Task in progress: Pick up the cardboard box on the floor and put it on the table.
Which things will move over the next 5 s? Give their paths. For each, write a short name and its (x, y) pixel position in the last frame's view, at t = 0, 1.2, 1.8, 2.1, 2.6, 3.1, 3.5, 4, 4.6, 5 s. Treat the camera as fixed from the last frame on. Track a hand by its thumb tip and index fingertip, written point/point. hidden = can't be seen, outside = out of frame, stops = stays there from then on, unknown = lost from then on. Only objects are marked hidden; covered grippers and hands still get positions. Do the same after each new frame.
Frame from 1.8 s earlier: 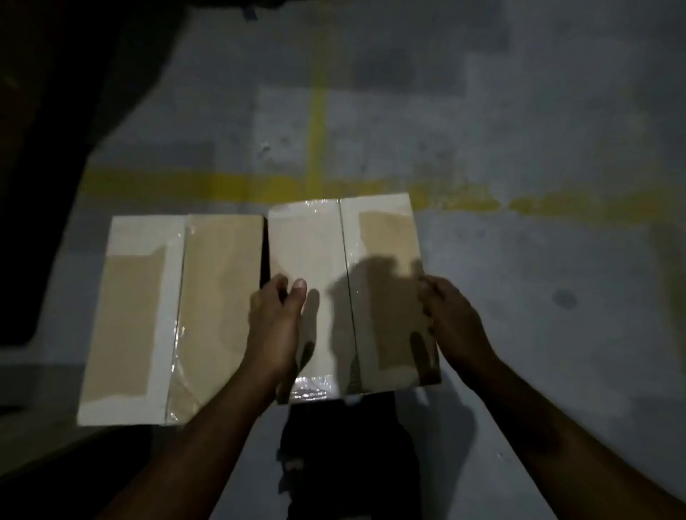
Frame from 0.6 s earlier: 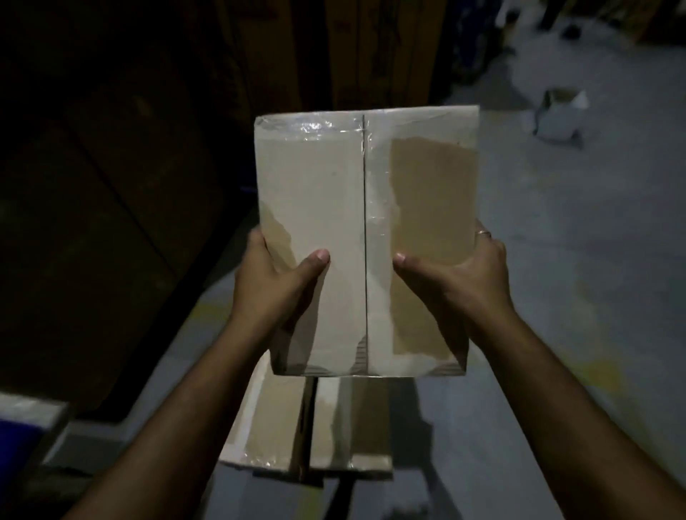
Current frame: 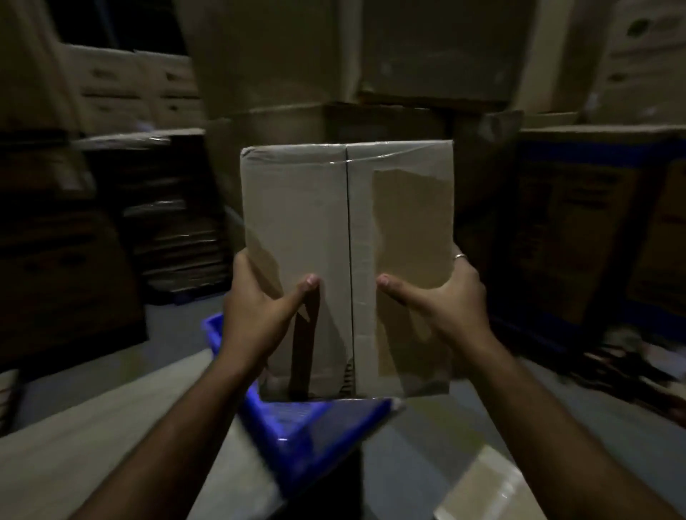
white and brown cardboard box: (352, 270) outside outside outside outside outside outside outside outside outside
left hand: (314, 276)/(271, 242) outside outside outside outside outside outside outside outside outside
right hand: (380, 278)/(426, 236) outside outside outside outside outside outside outside/(27, 170) outside outside/(3, 152)

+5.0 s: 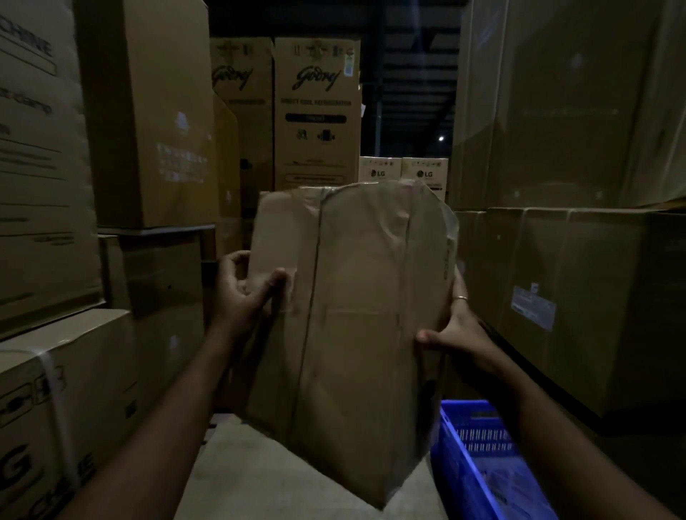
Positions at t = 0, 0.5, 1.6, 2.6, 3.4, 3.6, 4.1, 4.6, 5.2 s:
white and brown cardboard box: (345, 327) (376, 337) (356, 282) (352, 249) (362, 274) (375, 265) (373, 296) (375, 320) (252, 470)
left hand: (287, 265)/(256, 252) (364, 321)/(329, 279) (336, 285)/(296, 263) (387, 303)/(288, 254) (245, 274)/(256, 301) (298, 269)/(246, 241) (357, 300)/(331, 293) (357, 319)/(327, 290) (261, 506)/(281, 438)
right hand: (412, 347)/(439, 255) (373, 323)/(424, 276) (367, 302)/(405, 283) (337, 343)/(375, 276) (494, 346)/(459, 263) (437, 305)/(491, 230) (386, 301)/(431, 274) (382, 329)/(423, 315) outside

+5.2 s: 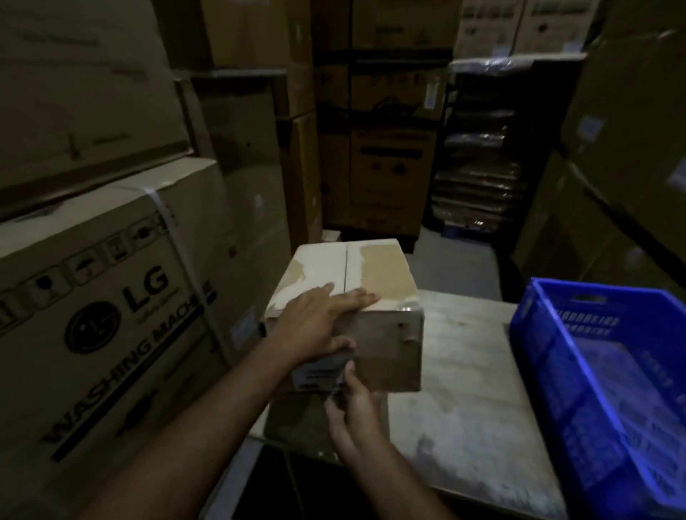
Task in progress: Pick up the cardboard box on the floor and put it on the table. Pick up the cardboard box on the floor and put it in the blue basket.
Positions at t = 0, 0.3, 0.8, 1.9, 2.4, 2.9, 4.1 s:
white and brown cardboard box: (346, 311) (325, 349) (319, 344) (348, 322) stops
left hand: (358, 340)/(377, 288) (314, 378)/(346, 342) (295, 385)/(330, 360) outside outside outside unknown
right hand: (338, 354)/(353, 366) (301, 398)/(304, 400) (302, 424)/(320, 411) outside unknown

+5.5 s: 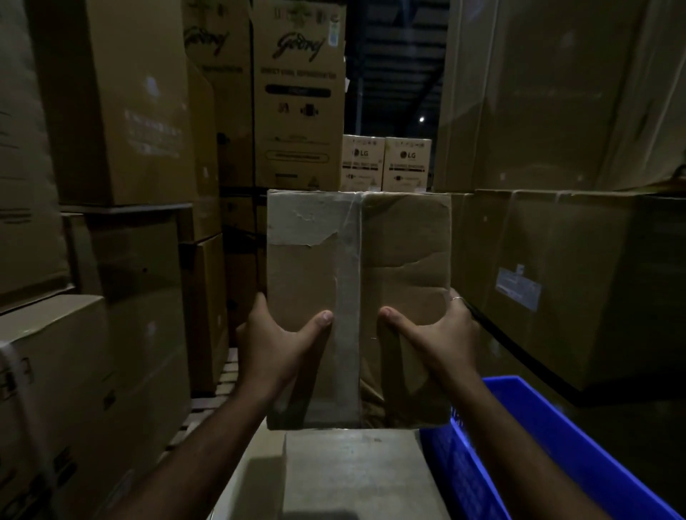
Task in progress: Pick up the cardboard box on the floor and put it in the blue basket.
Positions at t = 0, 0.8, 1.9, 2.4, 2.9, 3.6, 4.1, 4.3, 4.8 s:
torn cardboard box with barcode labels: (359, 309) (369, 286) (378, 360) (383, 481) (405, 401) (467, 373) (604, 400) (596, 453) (562, 493)
left hand: (332, 311)/(285, 288) (331, 272)/(287, 266) (373, 335)/(351, 324) (373, 446)/(364, 440) (332, 414)/(331, 421) (421, 357)/(384, 311) (591, 366)/(535, 335) (583, 407)/(533, 381) (559, 457)/(512, 431)
right hand: (383, 308)/(441, 281) (423, 309)/(455, 267) (406, 348)/(436, 329) (408, 462)/(439, 441) (477, 383)/(493, 384) (614, 382)/(553, 376) outside outside outside/(681, 495)

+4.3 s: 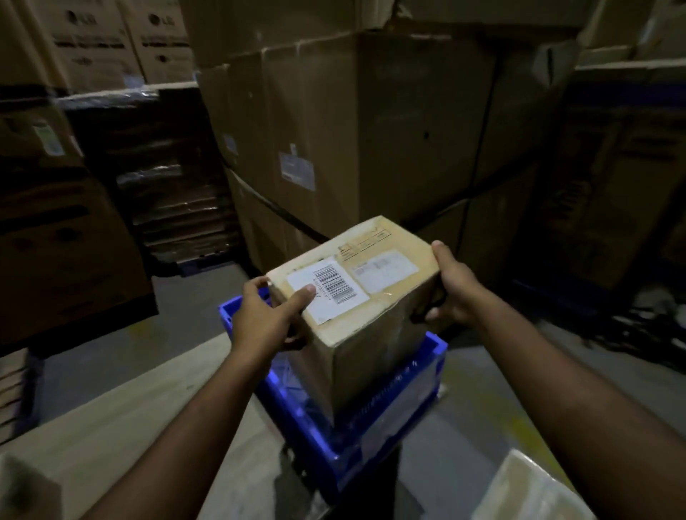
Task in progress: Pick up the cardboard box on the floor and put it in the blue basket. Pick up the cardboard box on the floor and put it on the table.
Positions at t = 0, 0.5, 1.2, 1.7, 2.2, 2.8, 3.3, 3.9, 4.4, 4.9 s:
torn cardboard box with barcode labels: (359, 311) (351, 343) hidden hidden hidden hidden hidden hidden hidden hidden
white cardboard box with two brown patches: (527, 493) (527, 493) (527, 493) (527, 493) (527, 493) (536, 514) (562, 488) outside outside (446, 184)
left hand: (314, 291)/(276, 279) (317, 340)/(282, 332) (319, 277)/(326, 267) (670, 392)/outside (595, 464)/(588, 459) (509, 498)/(493, 489) (538, 471)/(513, 465) outside outside (443, 191)/(350, 133)
right hand: (432, 245)/(418, 269) (413, 294)/(412, 314) (492, 262)/(474, 258) outside outside outside outside outside outside (537, 185)/(583, 123)

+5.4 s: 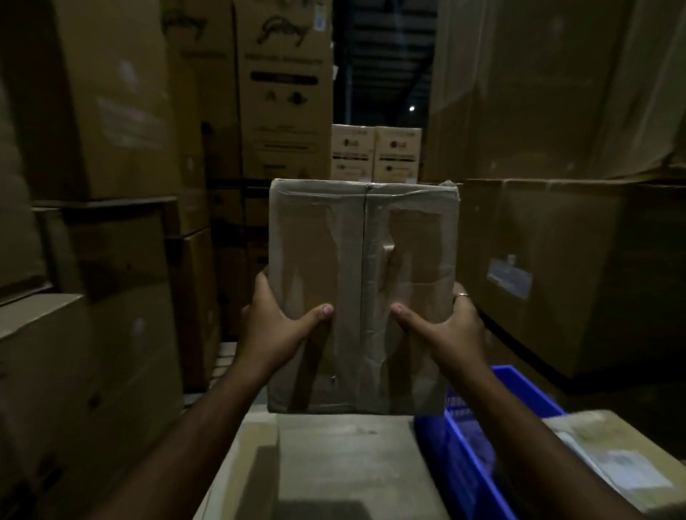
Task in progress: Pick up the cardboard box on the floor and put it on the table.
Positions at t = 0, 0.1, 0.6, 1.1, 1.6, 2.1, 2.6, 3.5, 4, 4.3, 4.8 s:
white cardboard box with two brown patches: (362, 297) (339, 296) (342, 287) (340, 276) (365, 257) (368, 289) (353, 264) (367, 275) (364, 279) (331, 269) (368, 279)
left hand: (332, 305)/(278, 264) (305, 303)/(238, 267) (324, 297)/(252, 270) (325, 275)/(254, 242) (343, 226)/(322, 217) (363, 288)/(330, 256) (384, 273)/(296, 224) (337, 267)/(299, 237) (338, 274)/(301, 244) (307, 259)/(269, 242) (325, 232)/(305, 224)
right hand: (393, 310)/(431, 278) (364, 305)/(404, 272) (365, 284)/(412, 253) (427, 251)/(411, 254) (389, 267)/(422, 237) (372, 291)/(413, 260) (393, 257)/(412, 240) (399, 260)/(440, 239) (388, 275)/(438, 253) (427, 259)/(415, 242) (396, 296)/(432, 244)

